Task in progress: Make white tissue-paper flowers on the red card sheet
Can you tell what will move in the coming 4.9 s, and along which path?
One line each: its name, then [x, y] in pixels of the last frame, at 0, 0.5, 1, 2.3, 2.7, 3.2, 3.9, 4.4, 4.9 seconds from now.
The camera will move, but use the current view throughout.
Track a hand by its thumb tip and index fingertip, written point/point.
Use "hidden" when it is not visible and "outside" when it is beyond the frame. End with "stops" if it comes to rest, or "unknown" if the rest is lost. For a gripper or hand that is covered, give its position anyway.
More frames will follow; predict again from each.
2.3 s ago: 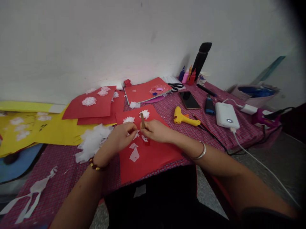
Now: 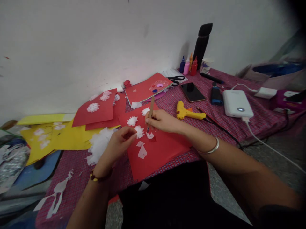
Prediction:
wooden craft stick tool: [151, 113] [148, 117] [147, 120] [147, 121] [140, 120] [141, 133] [143, 131] [155, 111] [139, 122]
small white tissue square: [142, 153] [142, 153] [142, 153] [130, 144] [129, 142] [132, 138] [134, 137] [131, 131] [133, 132]
left hand: [135, 135]/[137, 136] [136, 147]/[137, 150] [126, 139]/[125, 142] [128, 143]/[128, 143] [126, 141]/[126, 144] [130, 142]/[133, 144] [135, 139]/[133, 145] [133, 133]/[130, 136] [127, 131]/[128, 133]
right hand: [146, 121]/[150, 125] [145, 125]/[148, 129] [139, 130]/[141, 134] [140, 131]/[140, 136] [140, 126]/[141, 132] [134, 142]/[137, 141] [136, 135]/[138, 137] [145, 113]/[145, 125] [132, 136]/[139, 135]

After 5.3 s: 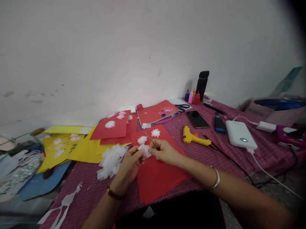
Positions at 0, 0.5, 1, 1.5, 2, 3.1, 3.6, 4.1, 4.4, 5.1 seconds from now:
wooden craft stick tool: [153, 141] [154, 147] [152, 141] [164, 137] [162, 140] [161, 136] [161, 131] [161, 132] [160, 137] [156, 142]
small white tissue square: [144, 149] [145, 150] [145, 150] [142, 151] [143, 149] [147, 148] [156, 150] [163, 148] [160, 153] [158, 156]
left hand: [145, 150]/[142, 153] [148, 150]/[145, 155] [146, 152]/[145, 153] [144, 151]/[141, 154] [146, 152]/[143, 153] [147, 150]/[146, 152] [155, 155]/[154, 149] unknown
right hand: [148, 150]/[153, 151] [148, 152]/[151, 155] [147, 151]/[150, 153] [156, 136]/[155, 146] [151, 145]/[150, 148] [150, 144]/[147, 145] [155, 134]/[158, 141] [160, 138]/[161, 141] [159, 142]/[161, 147] [157, 148]/[156, 151]

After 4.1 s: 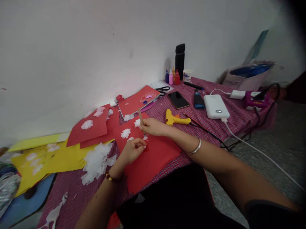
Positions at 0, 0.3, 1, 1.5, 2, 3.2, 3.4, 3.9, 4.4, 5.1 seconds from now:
wooden craft stick tool: [142, 122] [141, 127] [138, 133] [141, 127] [140, 130] [145, 123] [144, 121] [150, 121] [150, 122] [146, 122]
small white tissue square: [145, 138] [143, 143] [142, 147] [142, 146] [143, 147] hidden hidden hidden hidden hidden
right hand: [141, 128]/[143, 131] [140, 133]/[143, 138] [139, 139]/[140, 142] [139, 129]/[141, 135] [137, 132]/[141, 136] [140, 121]/[140, 128] [142, 118]/[141, 124] [145, 120]/[146, 128] [147, 119]/[148, 124] [142, 120]/[143, 126]

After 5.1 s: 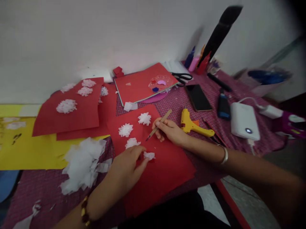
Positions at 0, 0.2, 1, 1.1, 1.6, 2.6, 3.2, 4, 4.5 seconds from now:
wooden craft stick tool: [159, 125] [162, 123] [162, 148] [163, 149] [170, 148] [164, 155] [159, 133] [158, 133] [161, 132]
left hand: [146, 158]/[147, 155] [147, 153]/[148, 158] [137, 160]/[138, 163] [138, 162]/[138, 166] [144, 159]/[147, 161] [141, 158]/[147, 157] [128, 189]/[134, 176] [106, 190]/[106, 185] [110, 167]/[103, 169]
right hand: [154, 122]/[154, 129] [157, 120]/[156, 128] [154, 156]/[154, 160] [154, 156]/[153, 159] [159, 154]/[159, 160] [154, 160]/[154, 164] [154, 132]/[154, 139] stops

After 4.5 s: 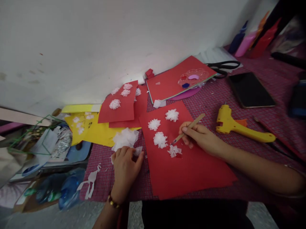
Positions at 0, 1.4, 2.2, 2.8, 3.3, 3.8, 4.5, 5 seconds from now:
wooden craft stick tool: [189, 128] [199, 130] [220, 116] [227, 112] [199, 134] [201, 129] [199, 127] [193, 124]
small white tissue square: [138, 151] [158, 136] [193, 144] [188, 140] [166, 136] [168, 137] [175, 139] [180, 138]
left hand: [141, 153]/[136, 153] [157, 141]/[155, 139] [186, 142]/[189, 138] [187, 141]/[186, 138] [170, 138]/[165, 123] [166, 138]/[158, 124] [176, 142]/[174, 142] [179, 145]/[179, 139]
right hand: [180, 128]/[182, 136] [189, 131]/[185, 136] [207, 114]/[201, 120] [212, 111]/[205, 117] [190, 134]/[186, 139] [192, 129]/[187, 133] [189, 127]/[184, 132] [188, 120]/[187, 127]

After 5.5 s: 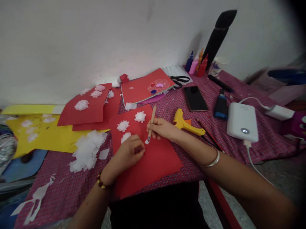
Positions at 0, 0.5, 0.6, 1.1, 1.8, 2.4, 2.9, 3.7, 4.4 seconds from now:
wooden craft stick tool: [152, 123] [149, 127] [149, 127] [146, 131] [150, 123] [151, 123] [151, 128] [152, 125] [154, 121]
small white tissue square: [147, 141] [142, 144] [140, 145] [139, 148] hidden hidden hidden hidden hidden
small white tissue square: [104, 154] [104, 154] [104, 154] [104, 154] [104, 154] [104, 152] [127, 139] [130, 137] [138, 131]
left hand: [143, 150]/[144, 152] [136, 147]/[136, 151] [135, 147]/[135, 150] [134, 147]/[134, 150] [77, 140]/[83, 131] [102, 156]/[104, 159] [123, 137]/[121, 143] [129, 136]/[127, 137] [135, 133]/[135, 136]
right hand: [146, 127]/[148, 131] [144, 131]/[145, 136] [143, 132]/[144, 136] [141, 137]/[141, 141] [145, 125]/[146, 130] [144, 125]/[145, 130] [141, 132]/[137, 135] [143, 128]/[139, 131] [146, 122]/[144, 127]

